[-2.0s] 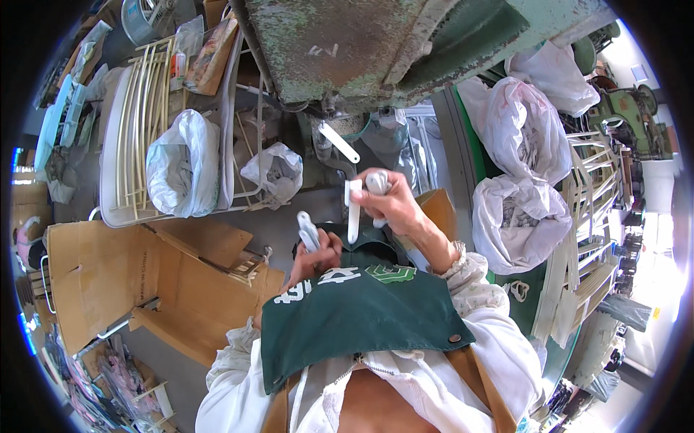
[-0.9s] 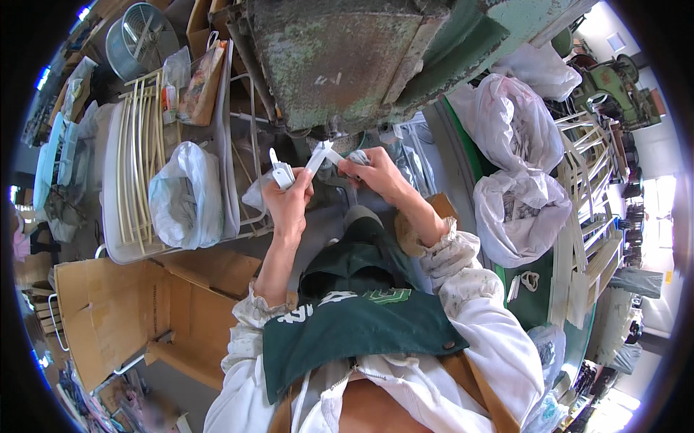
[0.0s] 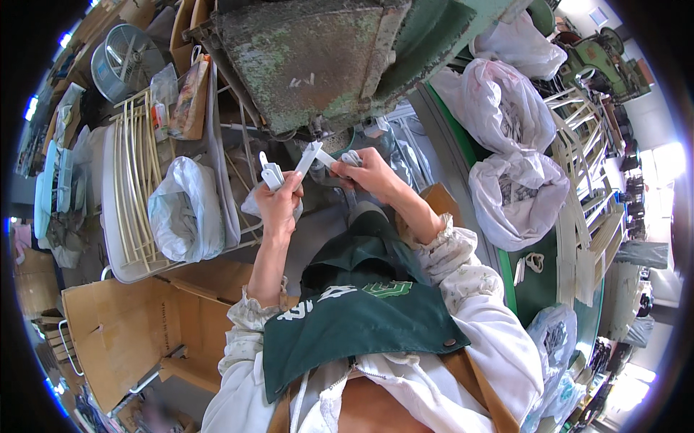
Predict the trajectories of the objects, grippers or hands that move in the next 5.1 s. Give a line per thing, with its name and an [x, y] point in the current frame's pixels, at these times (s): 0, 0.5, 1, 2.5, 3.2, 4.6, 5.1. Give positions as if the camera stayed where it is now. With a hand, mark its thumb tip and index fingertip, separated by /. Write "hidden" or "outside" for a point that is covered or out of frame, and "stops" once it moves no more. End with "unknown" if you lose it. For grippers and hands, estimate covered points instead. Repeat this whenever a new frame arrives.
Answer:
bunch of white metal brackets: [271, 174] [260, 169] [263, 170] [286, 186] [320, 200] [278, 184] [277, 187]
left hand: [298, 174]/[298, 175] [289, 172]/[287, 172] [290, 172]/[288, 174] [300, 182]/[305, 176] [333, 204]/[339, 210] [305, 180]/[309, 180] [302, 182]/[304, 184]
right hand: [332, 164]/[335, 177] [329, 164]/[331, 174] [332, 168]/[334, 178] [328, 153]/[332, 151] [344, 186]/[340, 170] [344, 151]/[337, 142] [319, 155]/[317, 146]

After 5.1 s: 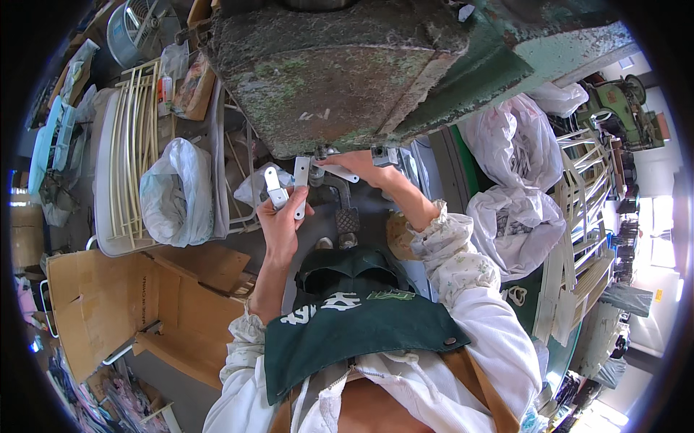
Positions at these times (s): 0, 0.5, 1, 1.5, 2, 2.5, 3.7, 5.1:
bunch of white metal brackets: [275, 189] [271, 190] [282, 167] [275, 174] [272, 173] [273, 182] [291, 206] [286, 173]
white metal bracket: [300, 182] [297, 183] [313, 169] [311, 168] [308, 169] hidden hidden hidden
white metal bracket: hidden hidden hidden hidden hidden hidden [302, 207] [307, 173]
left hand: [302, 189]/[304, 190] [299, 190]/[299, 191] [314, 171]/[315, 174] [305, 178]/[308, 180] [301, 177]/[302, 178] [288, 188]/[300, 189] [298, 203]/[305, 191] [305, 176]/[308, 181]
right hand: [324, 162]/[324, 151] [319, 159]/[320, 149] [329, 179]/[335, 190] [333, 181]/[335, 191] [337, 180]/[335, 192] [493, 151]/[492, 148] [339, 149]/[335, 141] [330, 177]/[334, 186]

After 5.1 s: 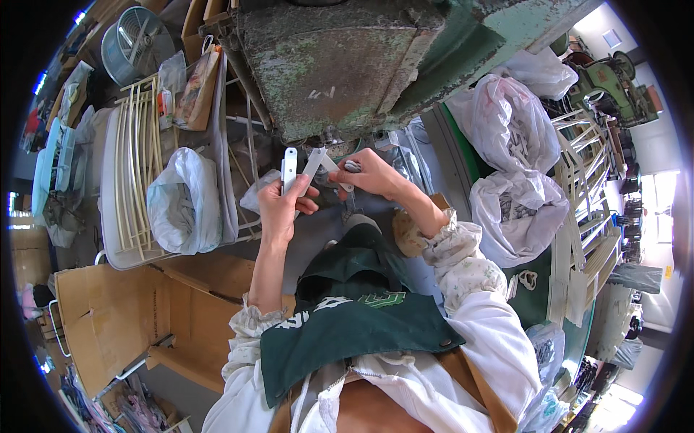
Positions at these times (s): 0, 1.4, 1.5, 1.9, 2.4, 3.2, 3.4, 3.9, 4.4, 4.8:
bunch of white metal brackets: [290, 170] [289, 180] [291, 181] [304, 193] [294, 200] [277, 191] [272, 198] [261, 205] [278, 175] [275, 166]
bunch of flat white metal strips: [352, 167] [361, 160] [350, 156] [360, 175] [370, 195] hidden hidden hidden [352, 160] [360, 166]
white metal bracket: hidden [298, 170] [304, 172] [320, 192] [323, 199] [302, 182] [300, 188] [298, 188] [309, 165] [309, 161]
left hand: [308, 172]/[311, 177] [291, 180]/[304, 179] [292, 180]/[304, 181] [316, 193]/[323, 198] [315, 199]/[316, 193] [293, 190]/[307, 182] [296, 195]/[303, 185] [289, 198]/[289, 186] [307, 169]/[306, 162] [307, 168]/[306, 164]
right hand: [332, 171]/[337, 180] [348, 161]/[342, 153] [333, 156]/[331, 154] [365, 167]/[366, 155] [348, 187]/[351, 187] [333, 134]/[328, 124] [344, 134]/[340, 124] [323, 155]/[326, 147] [333, 167]/[337, 169] [339, 174]/[343, 182]

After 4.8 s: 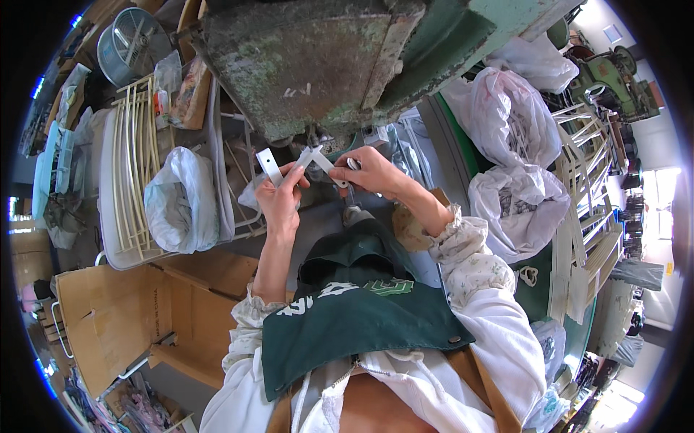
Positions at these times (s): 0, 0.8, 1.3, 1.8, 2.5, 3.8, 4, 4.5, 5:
bunch of white metal brackets: [269, 167] [267, 183] [296, 165] [283, 163] [279, 167] [305, 160] [302, 164] hidden hidden
flat white metal strip: hidden hidden [323, 157] [319, 172] [319, 172] [328, 169] [325, 170] [402, 107] hidden
left hand: [300, 168]/[300, 164] [282, 187]/[292, 191] [318, 164]/[325, 169] [310, 162]/[308, 169] [279, 179]/[291, 170] [295, 168]/[301, 176] [294, 169]/[300, 178] [264, 175]/[289, 175] [315, 186]/[327, 186]
right hand: [333, 173]/[337, 182] [494, 131]/[491, 128] [332, 152]/[332, 156] [321, 139]/[318, 131] [322, 145]/[325, 139] [331, 178]/[333, 184] [332, 178]/[335, 185] [418, 139]/[412, 143] [352, 160]/[342, 151]

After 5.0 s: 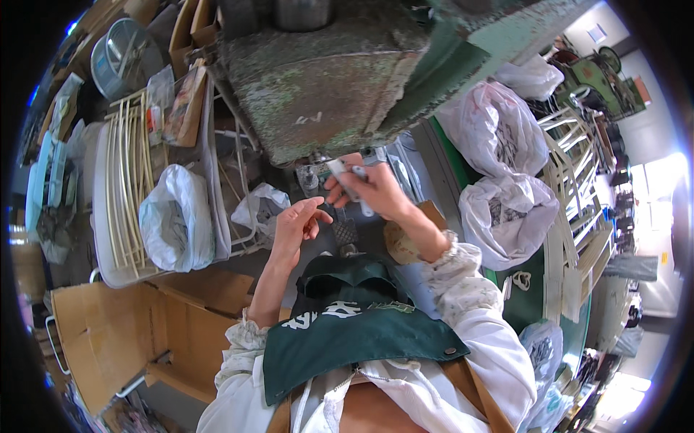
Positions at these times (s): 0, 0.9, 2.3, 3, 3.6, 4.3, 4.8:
flat white metal strip: [342, 176] [325, 186] [325, 186] [325, 186] [325, 186] [325, 186] [334, 181]
bunch of white metal brackets: hidden hidden [169, 249] [287, 265] [287, 246] [295, 231] [298, 228]
white metal bracket: hidden hidden hidden [295, 221] [286, 195] [292, 184] [306, 182]
left hand: [312, 203]/[323, 203] [189, 217]/[187, 220] [154, 237]/[156, 236] [283, 236]/[288, 236] [277, 217]/[281, 219] [281, 201]/[286, 207] [295, 196]/[296, 203]
right hand: [348, 177]/[338, 168] [394, 161]/[389, 154] [355, 153]/[355, 144] [329, 155]/[324, 145] [312, 166]/[310, 159] [322, 163]/[322, 166] [324, 157]/[327, 159]

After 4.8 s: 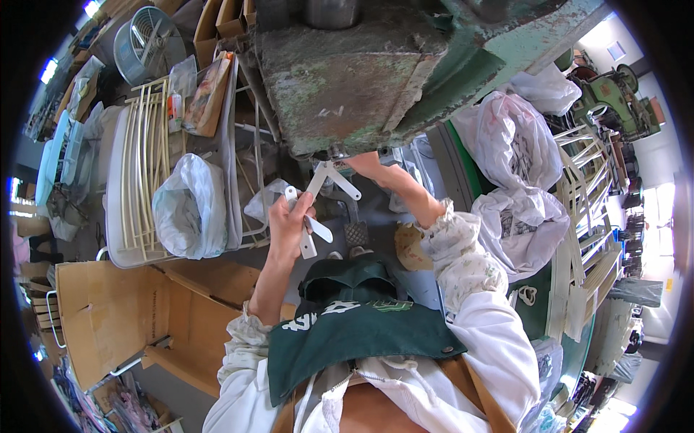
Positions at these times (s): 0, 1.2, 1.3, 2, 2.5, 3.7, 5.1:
bunch of flat white metal strips: hidden [507, 180] [481, 179] [341, 188] [338, 185] [334, 179] [334, 179]
bunch of white metal brackets: [306, 225] [323, 306] [313, 311] [292, 230] [300, 228] [318, 257] [291, 234]
white metal bracket: hidden hidden hidden [297, 194] [301, 188] [336, 228] [298, 197]
left hand: [304, 194]/[305, 201] [330, 302]/[330, 302] [325, 308]/[326, 308] [296, 204]/[307, 208] [294, 192]/[308, 195] [313, 220]/[328, 224] [299, 209]/[305, 203]
right hand: [335, 158]/[338, 160] [509, 161]/[508, 151] [493, 165]/[491, 153] [324, 172]/[315, 185] [320, 166]/[317, 187] [359, 214]/[356, 207] [339, 160]/[331, 156]

